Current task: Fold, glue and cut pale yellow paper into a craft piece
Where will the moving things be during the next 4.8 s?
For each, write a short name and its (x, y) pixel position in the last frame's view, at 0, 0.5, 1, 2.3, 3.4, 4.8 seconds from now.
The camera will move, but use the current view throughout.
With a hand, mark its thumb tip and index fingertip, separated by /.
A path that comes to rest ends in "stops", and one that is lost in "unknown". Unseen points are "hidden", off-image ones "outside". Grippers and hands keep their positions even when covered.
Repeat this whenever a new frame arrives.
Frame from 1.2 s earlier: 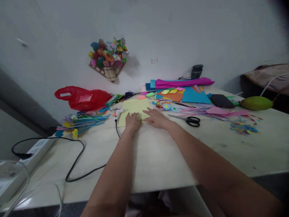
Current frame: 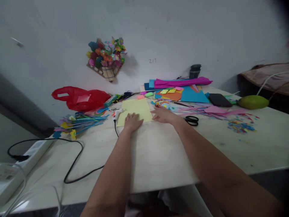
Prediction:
left hand: (143, 120)/(138, 115) (142, 119)/(139, 115) (144, 122)/(144, 120) (145, 122)/(144, 119) (144, 123)/(144, 122) (144, 123)/(143, 123)
right hand: (155, 119)/(153, 120) (153, 119)/(153, 120) (152, 118)/(152, 120) (151, 118)/(152, 119) (151, 120)/(150, 120) (148, 119)/(148, 121)

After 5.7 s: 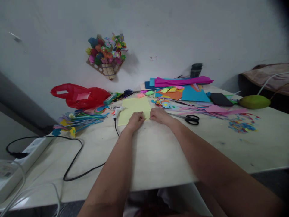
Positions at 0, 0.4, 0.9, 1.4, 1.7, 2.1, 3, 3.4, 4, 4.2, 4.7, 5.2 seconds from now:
right hand: (151, 118)/(151, 118) (150, 117)/(152, 117) (152, 117)/(153, 116) (152, 117)/(154, 114) (152, 117)/(154, 110) (152, 117)/(154, 106) unknown

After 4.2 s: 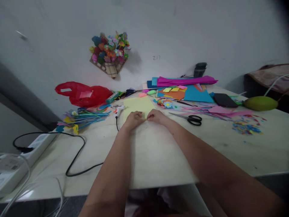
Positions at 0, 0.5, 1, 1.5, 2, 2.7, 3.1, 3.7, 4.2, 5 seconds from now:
right hand: (148, 119)/(146, 119) (147, 119)/(147, 119) (146, 119)/(147, 119) (145, 118)/(148, 119) (145, 119)/(148, 118) (144, 118)/(146, 111) (143, 119)/(145, 112) (147, 118)/(149, 110) (151, 114)/(150, 110) (149, 118)/(150, 118)

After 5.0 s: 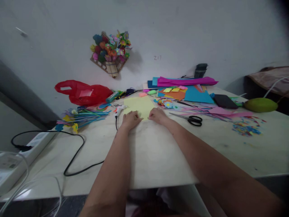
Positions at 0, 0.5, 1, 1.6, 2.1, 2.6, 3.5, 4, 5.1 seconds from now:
left hand: (142, 119)/(139, 118) (140, 122)/(137, 122) (145, 120)/(144, 120) (137, 121)/(135, 121) (138, 123)/(136, 122) (137, 122)/(136, 122) (137, 122)/(135, 123) (136, 122)/(134, 122) (132, 122)/(131, 123)
right hand: (149, 118)/(150, 118) (150, 118)/(151, 118) (153, 115)/(151, 115) (145, 120)/(144, 120) (144, 120)/(144, 120) (144, 119)/(145, 120) (141, 120)/(144, 120) (142, 118)/(141, 113) unknown

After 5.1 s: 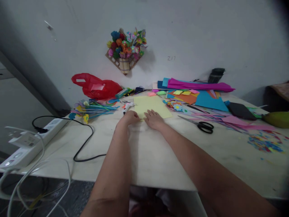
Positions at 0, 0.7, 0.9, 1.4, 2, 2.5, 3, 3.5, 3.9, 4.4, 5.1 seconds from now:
left hand: (140, 120)/(138, 120) (139, 121)/(138, 121) (138, 121)/(137, 121) (137, 121)/(136, 121) (139, 118)/(138, 110) (139, 118)/(138, 111) (140, 118)/(136, 112) (140, 119)/(136, 112) (136, 117)/(137, 113) (136, 116)/(137, 114) (142, 113)/(142, 112)

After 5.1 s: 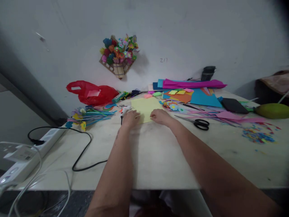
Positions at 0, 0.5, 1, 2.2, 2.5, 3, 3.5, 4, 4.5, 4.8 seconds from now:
left hand: (139, 116)/(139, 115) (142, 114)/(141, 117) (148, 119)/(147, 119) (144, 122)/(144, 121) stops

